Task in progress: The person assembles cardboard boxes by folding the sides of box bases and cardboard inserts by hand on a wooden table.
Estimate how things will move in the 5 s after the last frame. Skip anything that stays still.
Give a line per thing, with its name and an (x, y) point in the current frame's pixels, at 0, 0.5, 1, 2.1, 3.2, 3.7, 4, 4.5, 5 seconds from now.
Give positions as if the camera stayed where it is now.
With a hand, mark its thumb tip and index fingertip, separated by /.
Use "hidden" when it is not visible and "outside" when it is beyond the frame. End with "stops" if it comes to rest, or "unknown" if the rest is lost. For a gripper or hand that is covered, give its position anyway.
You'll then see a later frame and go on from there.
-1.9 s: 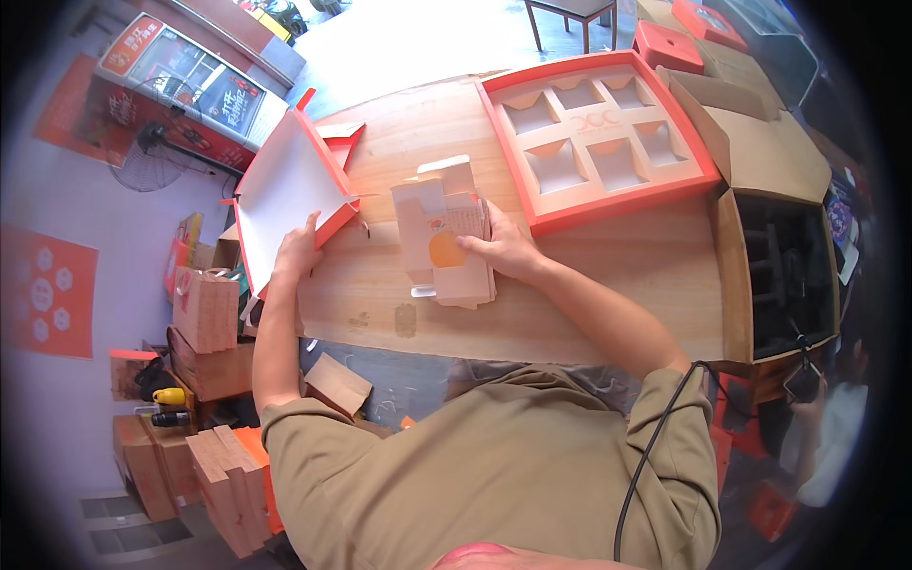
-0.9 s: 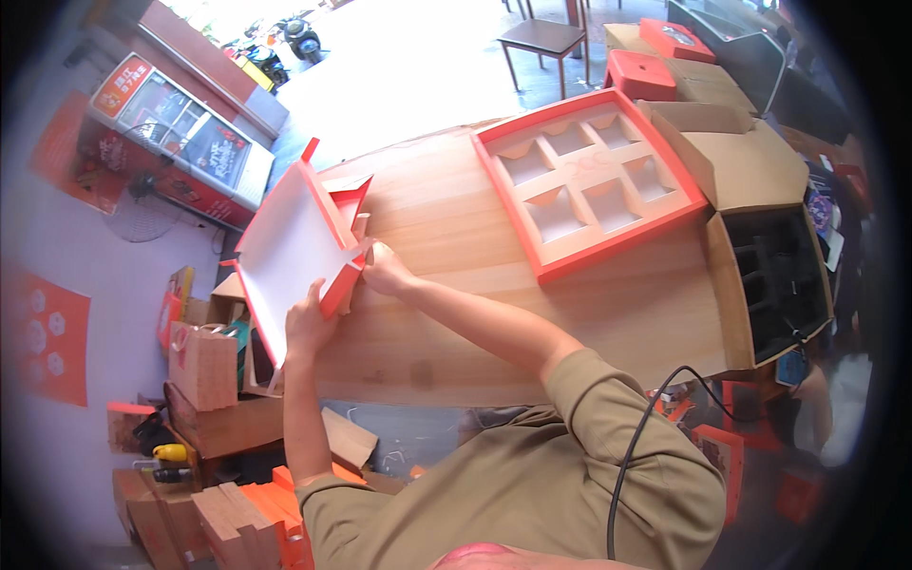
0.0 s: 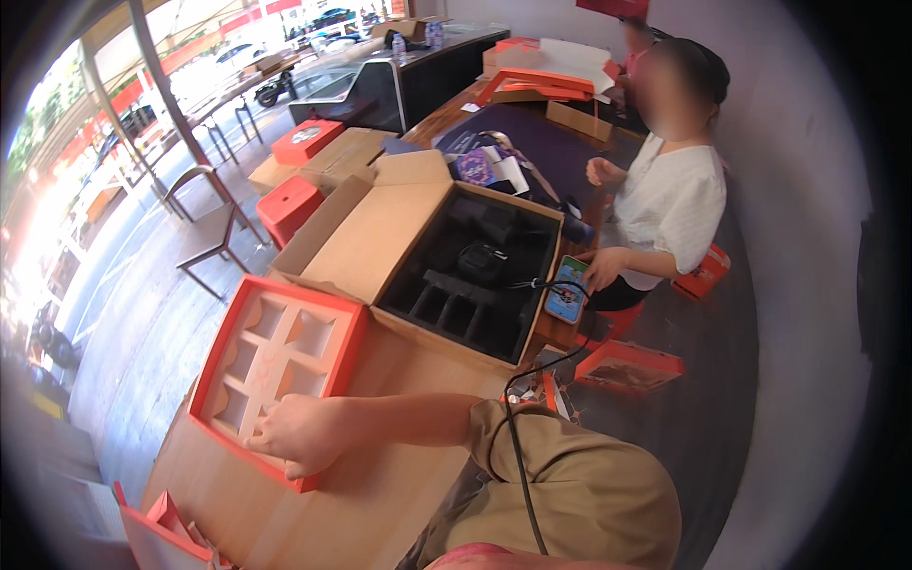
partly unfolded red and white box lid: (160, 541) outside outside stops
red box base with white interior: (278, 373) (278, 373) (278, 373) (253, 398) (282, 409) (231, 407) (188, 417) (191, 428) (188, 432)
beige six-pocket cardboard insert: (275, 368) (275, 368) (275, 368) (251, 396) (252, 382) (217, 380) (242, 383) (312, 412) (357, 420)
left hand: outside/(211, 556) (249, 569)/(214, 562) outside (219, 483)/(202, 472) (241, 475)/(206, 475) (274, 471)/(256, 469) (242, 468)/(235, 474) (230, 481)/(218, 466) (231, 483)/(203, 464)
right hand: (300, 472)/(261, 443) (302, 467)/(257, 432) (308, 461)/(264, 429) (325, 457)/(324, 443) (275, 380)/(266, 373) (265, 380)/(248, 372) (283, 378)/(269, 372) (362, 411)/(348, 407) (416, 419)/(402, 409)

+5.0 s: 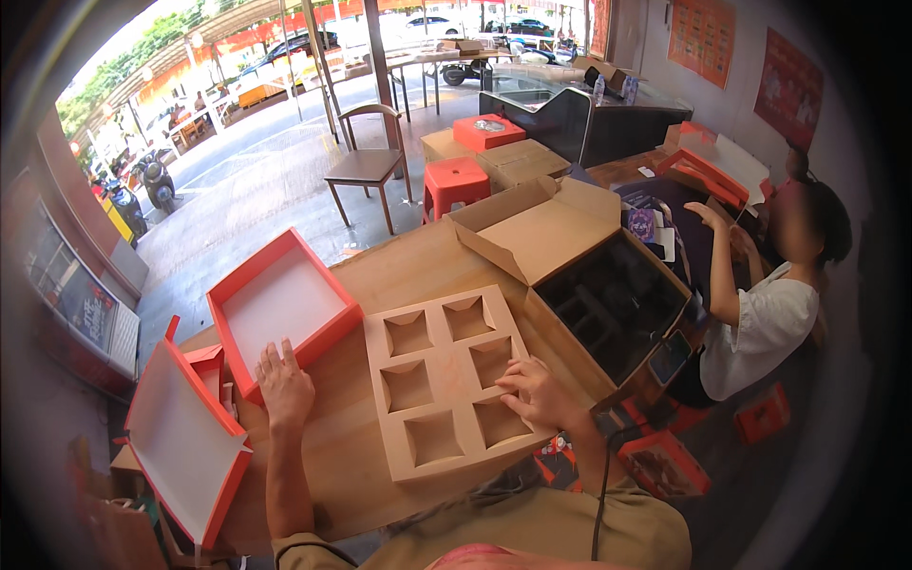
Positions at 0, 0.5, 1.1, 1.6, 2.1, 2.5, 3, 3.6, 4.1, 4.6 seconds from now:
red box base with white interior: (282, 309) (311, 294) stops
beige six-pocket cardboard insert: (450, 378) (450, 379) (455, 380) (436, 394) (445, 399) (442, 403) (439, 412) (436, 422) (435, 424) (441, 428)
left hand: (299, 370)/(283, 340) (421, 415)/(401, 373) (395, 411)/(371, 368) (339, 377)/(343, 362) (346, 385)/(344, 380) (343, 391)/(338, 378) (345, 386)/(349, 374) (328, 361)/(338, 360) (336, 363)/(342, 358) (346, 371)/(343, 371)
right hand: (506, 399)/(500, 385) (506, 402)/(507, 363) (516, 386)/(522, 352) (532, 376)/(525, 354) (516, 374)/(519, 360) (510, 375)/(515, 356) (487, 309)/(488, 322) (469, 322)/(467, 326) (466, 331)/(469, 321) (464, 347)/(479, 328)

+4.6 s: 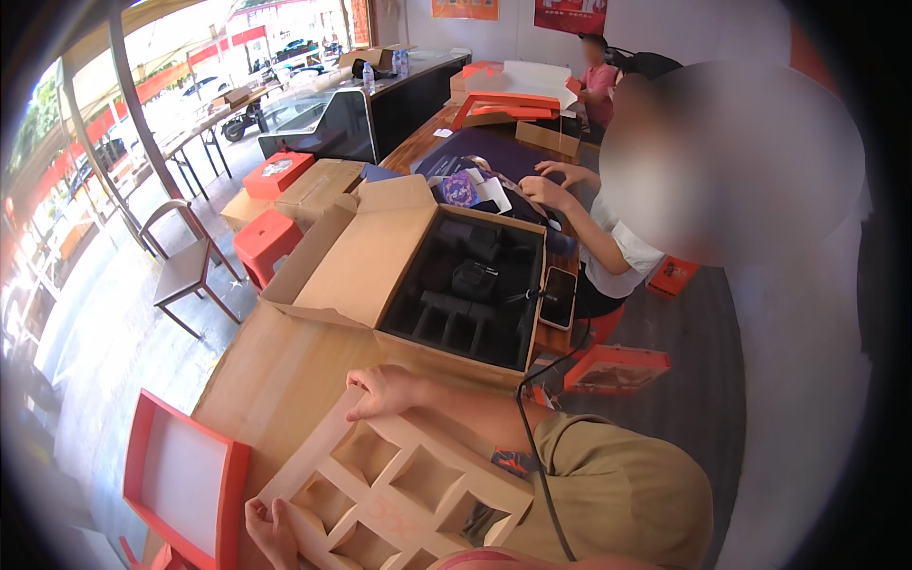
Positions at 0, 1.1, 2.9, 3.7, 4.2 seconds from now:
beige six-pocket cardboard insert: (388, 499) (385, 492) (390, 492) (381, 486) (375, 481)
left hand: (271, 501)/(269, 502) (275, 499)/(259, 486) (280, 502)/(265, 485) (271, 504)/(261, 484) (273, 519)/(267, 485)
right hand: (350, 419)/(353, 389) (355, 394)/(353, 387) (370, 406)/(345, 390) (377, 402)/(357, 402) (372, 388)/(353, 388)

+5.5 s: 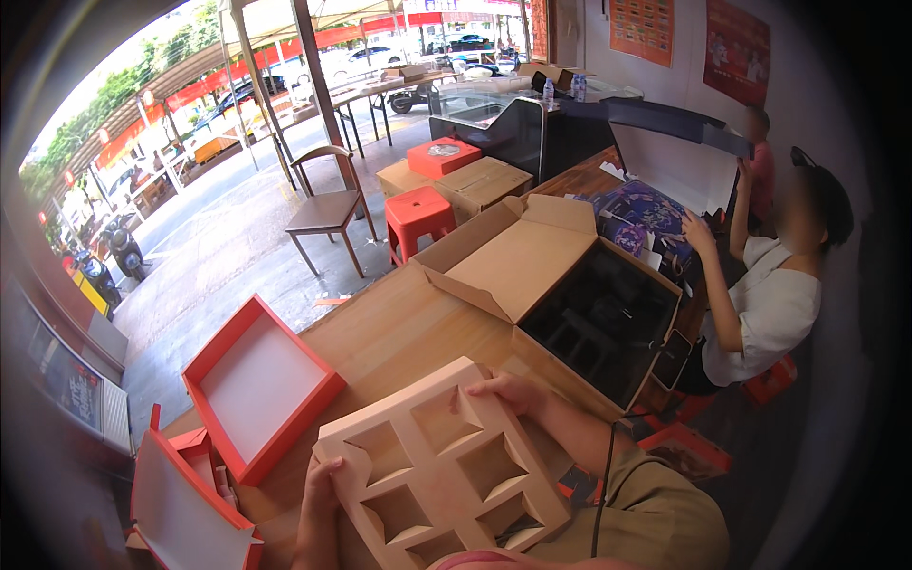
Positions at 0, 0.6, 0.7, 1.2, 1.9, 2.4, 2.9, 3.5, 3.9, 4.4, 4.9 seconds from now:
left hand: (339, 459)/(346, 439) (346, 457)/(343, 428) (346, 457)/(333, 419) (346, 460)/(344, 437) (344, 458)/(345, 435) (347, 458)/(341, 431) (346, 457)/(340, 430) (346, 458)/(337, 430) (341, 462)/(337, 430) (346, 460)/(341, 428) (348, 452)/(327, 420)
right hand: (469, 391)/(449, 388) (472, 384)/(455, 384) (472, 385)/(455, 384) (472, 387)/(456, 388) (482, 389)/(454, 388) (480, 392)/(459, 390) (478, 390)/(461, 385) (473, 391)/(457, 383) (472, 389)/(460, 379) (476, 388)/(466, 380) (474, 390)/(466, 350)

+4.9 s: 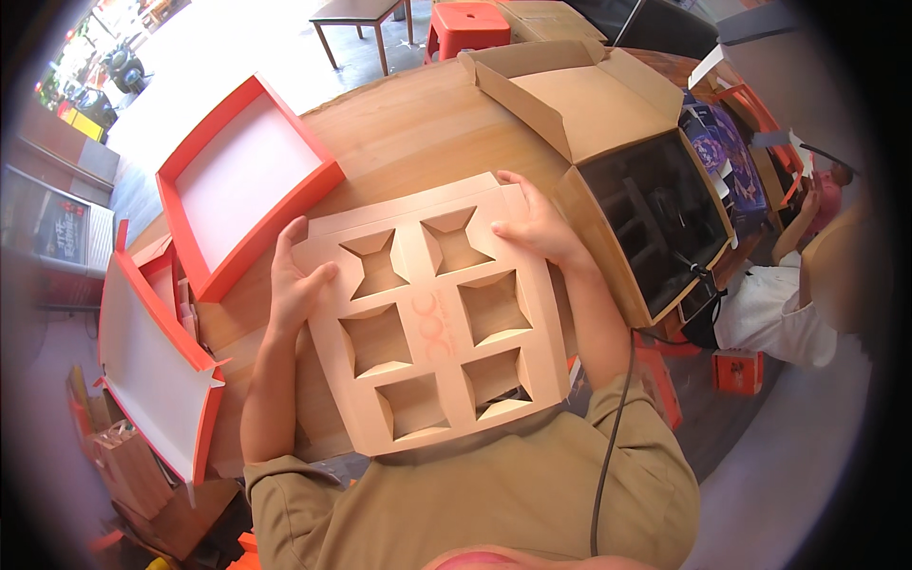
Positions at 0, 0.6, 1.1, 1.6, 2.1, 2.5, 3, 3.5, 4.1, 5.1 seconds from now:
beige six-pocket cardboard insert: (428, 316) (431, 315) (432, 318) (433, 328) (425, 322) (427, 322) (429, 315) (429, 307) (441, 281) (456, 274)
left hand: (330, 263)/(313, 220) (326, 264)/(325, 235) (374, 296)/(334, 239) (377, 305)/(368, 251) (381, 309)/(366, 247) (377, 307)/(366, 245) (381, 306)/(353, 240) (360, 299)/(343, 238) (410, 337)/(394, 273) (441, 338)/(433, 269)
right hand: (495, 223)/(499, 174) (490, 223)/(486, 191) (469, 285)/(460, 216) (457, 291)/(444, 216) (448, 282)/(438, 216) unknown

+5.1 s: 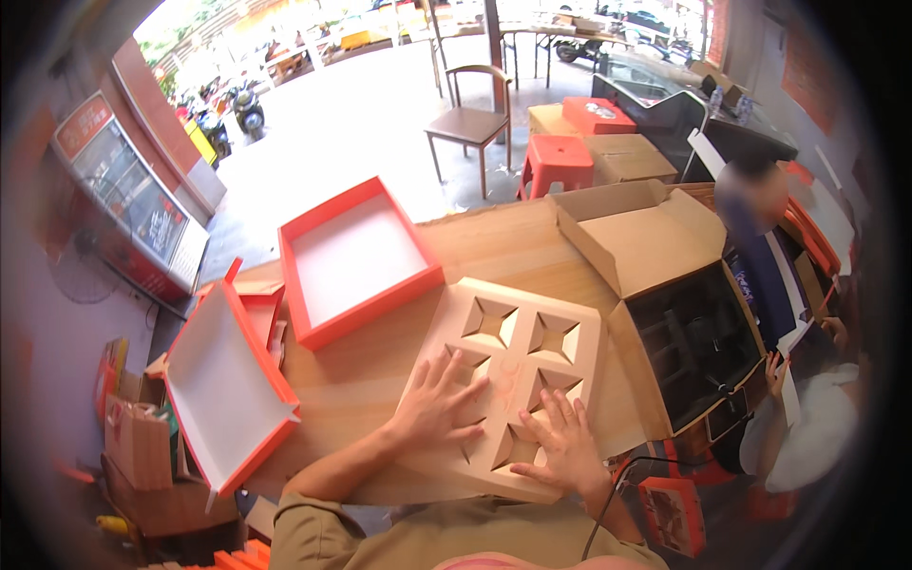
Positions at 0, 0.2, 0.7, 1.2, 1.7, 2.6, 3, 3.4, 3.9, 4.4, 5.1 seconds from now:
right hand: (511, 469)/(523, 414) (510, 465)/(520, 415) (508, 461)/(518, 415) (505, 462)/(516, 413) (504, 463)/(516, 414) (495, 485)/(505, 432) (495, 484)/(501, 436) (506, 447)/(517, 396) (505, 435)/(514, 383) (506, 434)/(515, 384) (515, 419)/(522, 376)

